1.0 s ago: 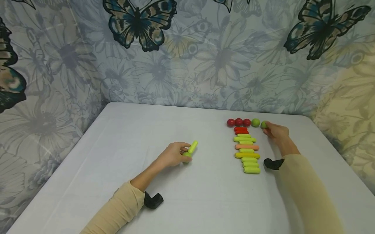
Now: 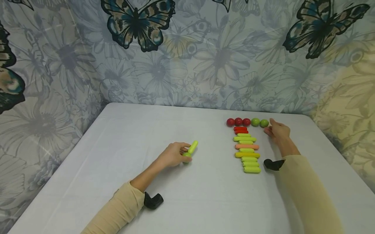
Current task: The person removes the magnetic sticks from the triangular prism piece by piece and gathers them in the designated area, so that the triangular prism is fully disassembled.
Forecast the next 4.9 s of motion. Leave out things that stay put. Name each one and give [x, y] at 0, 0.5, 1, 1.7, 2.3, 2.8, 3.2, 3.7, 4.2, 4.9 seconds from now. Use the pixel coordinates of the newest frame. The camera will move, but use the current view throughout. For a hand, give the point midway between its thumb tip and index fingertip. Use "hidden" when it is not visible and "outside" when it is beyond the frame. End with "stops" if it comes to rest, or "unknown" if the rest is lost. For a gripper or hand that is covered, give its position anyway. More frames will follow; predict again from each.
lime green magnetic stick: [193, 148] [193, 148] [194, 148] [194, 148] [199, 148] [212, 150] [230, 153] [247, 167] [251, 175] [254, 175]
right hand: [279, 121] [272, 112] [233, 128] [199, 147] [205, 146] [218, 146] [238, 148] [255, 162] [260, 174] [264, 177]

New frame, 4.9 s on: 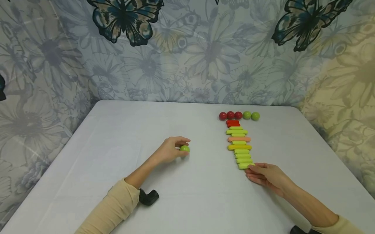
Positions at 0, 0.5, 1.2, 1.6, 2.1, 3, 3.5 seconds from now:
green magnetic ball: [185, 150] [188, 147] [200, 123] [207, 120] [211, 118] [215, 117] [215, 117]
left hand: [194, 148] [197, 144] [207, 121] [213, 114] [216, 113] [218, 111] [216, 111]

